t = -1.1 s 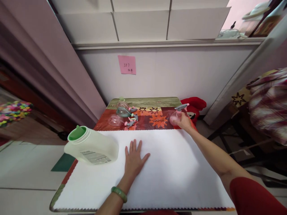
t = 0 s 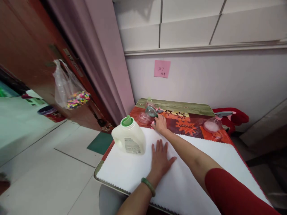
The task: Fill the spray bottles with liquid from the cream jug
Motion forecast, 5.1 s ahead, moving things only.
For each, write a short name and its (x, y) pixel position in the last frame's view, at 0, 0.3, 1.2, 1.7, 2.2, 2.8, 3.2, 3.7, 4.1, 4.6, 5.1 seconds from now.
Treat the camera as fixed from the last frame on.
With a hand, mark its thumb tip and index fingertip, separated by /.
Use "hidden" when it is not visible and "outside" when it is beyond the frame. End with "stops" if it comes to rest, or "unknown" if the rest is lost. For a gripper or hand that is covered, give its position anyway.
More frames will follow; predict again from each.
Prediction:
pink spray bottle: (144, 118) (145, 119) (172, 142) (173, 156) (172, 176) (170, 180) (177, 187) (174, 195) (165, 163) (168, 139) (171, 137)
pink and grey spray head: hidden hidden hidden (196, 136) (197, 156) (200, 160) (206, 167) (251, 151) (203, 138) (208, 144) (208, 144)
left hand: (175, 158)/(167, 143) (176, 159)/(167, 143) (159, 141)/(164, 137) (178, 171)/(164, 151) (176, 188)/(170, 182) (163, 175)/(170, 169) (183, 204)/(173, 179) (159, 183)/(184, 198) (170, 178)/(162, 157) (174, 146)/(164, 135) (176, 145)/(165, 134)
right hand: (152, 124)/(154, 120) (152, 125)/(152, 123) (192, 137)/(180, 136) (194, 151)/(190, 146) (188, 154)/(186, 157) (186, 155)/(188, 168) (201, 161)/(197, 173) (241, 139)/(236, 154) (202, 137)/(212, 138) (213, 146)/(214, 143) (215, 146)/(218, 140)

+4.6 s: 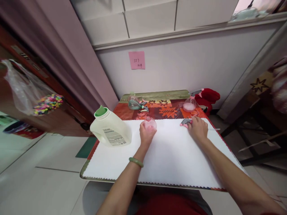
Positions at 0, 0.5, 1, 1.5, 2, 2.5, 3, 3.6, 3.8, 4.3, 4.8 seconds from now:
pink spray bottle: (150, 125) (153, 124) (156, 122) stops
cream jug with green spout: (111, 129) (111, 129) (111, 129) (111, 129) (112, 133) (114, 144) (116, 143) (114, 138) (112, 136) (113, 130) (113, 129)
left hand: (156, 130)/(146, 123) (158, 129)/(147, 122) (162, 127)/(152, 121) (128, 145)/(108, 142) (102, 130)/(100, 130) (100, 139)/(100, 138) (97, 160)/(103, 148) (109, 151)/(104, 145) (110, 147)/(103, 142) (113, 141)/(103, 136) (114, 138)/(104, 135)
right hand: (189, 123)/(190, 120) (191, 122)/(193, 117) (190, 122)/(194, 117) (193, 123)/(203, 113) (136, 138)/(138, 122) (128, 132)/(131, 122) (135, 125)/(135, 122) (145, 113)/(140, 115) (146, 112)/(141, 116) (149, 111)/(144, 113) (149, 112)/(143, 114)

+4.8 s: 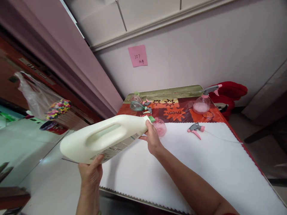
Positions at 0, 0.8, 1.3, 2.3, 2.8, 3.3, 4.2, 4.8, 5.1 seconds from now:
cream jug with green spout: (106, 140) (105, 138) (104, 137) (100, 139) (98, 138) (98, 139) (97, 139) stops
left hand: (105, 152)/(96, 147) (103, 150)/(93, 143) (102, 149)/(93, 142) (98, 151)/(89, 142) (98, 152)/(88, 144) (97, 152)/(88, 144) (99, 152)/(88, 144) (97, 154)/(87, 146) (96, 154)/(85, 146)

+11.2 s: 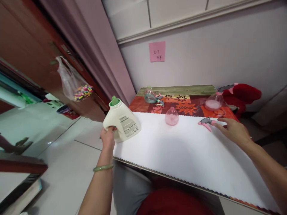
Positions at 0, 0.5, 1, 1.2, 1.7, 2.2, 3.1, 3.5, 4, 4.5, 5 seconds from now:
pink spray bottle: (172, 116) (172, 116) (171, 114) (170, 115) (161, 124) (159, 127) (161, 131) (162, 133) (161, 132) (159, 130) (155, 129)
pink and grey spray head: (207, 122) (207, 121) (230, 89) (275, 48) (206, 63) (207, 60) (171, 92) (173, 92) (176, 95) (175, 97) (177, 98)
left hand: (113, 126)/(111, 126) (152, 132)/(148, 127) (178, 121)/(167, 112) (176, 123)/(165, 111) (165, 133)/(156, 121) (159, 136)/(153, 121) (149, 126)/(172, 132) (151, 126)/(174, 133) (150, 125)/(173, 134) (150, 131)/(158, 126) (144, 148)/(138, 122)
right hand: (214, 123)/(215, 122) (206, 122)/(212, 122) (225, 92)/(223, 93) (240, 60)/(230, 64) (189, 70)/(188, 74) (189, 66)/(189, 75) (164, 96)/(161, 101) (166, 93)/(162, 106) (171, 97)/(162, 106) (167, 100)/(161, 108) (168, 97)/(163, 105)

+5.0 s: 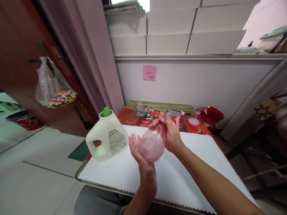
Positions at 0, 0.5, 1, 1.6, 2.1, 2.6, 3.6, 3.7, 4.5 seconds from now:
pink spray bottle: (152, 143) (152, 142) (152, 144) (151, 142) (162, 140) (203, 124) (194, 127) stops
pink and grey spray head: (173, 115) (172, 114) (168, 115) (165, 114) (169, 118) (214, 113) (206, 116) stops
green spray bottle: (140, 111) (140, 111) (140, 111) (140, 111) (140, 111) (140, 111) (140, 111) (140, 112) (146, 120)
left hand: (145, 163)/(133, 136) (150, 148)/(144, 138) (140, 137)/(158, 138) (159, 152)/(139, 139) unknown
right hand: (166, 114)/(160, 120) (163, 115)/(158, 121) (165, 119)/(159, 122) (160, 118)/(156, 123) (158, 148)/(163, 134) (197, 125)/(207, 123) (154, 121)/(155, 118) (151, 117)/(152, 115) (155, 119)/(156, 116)

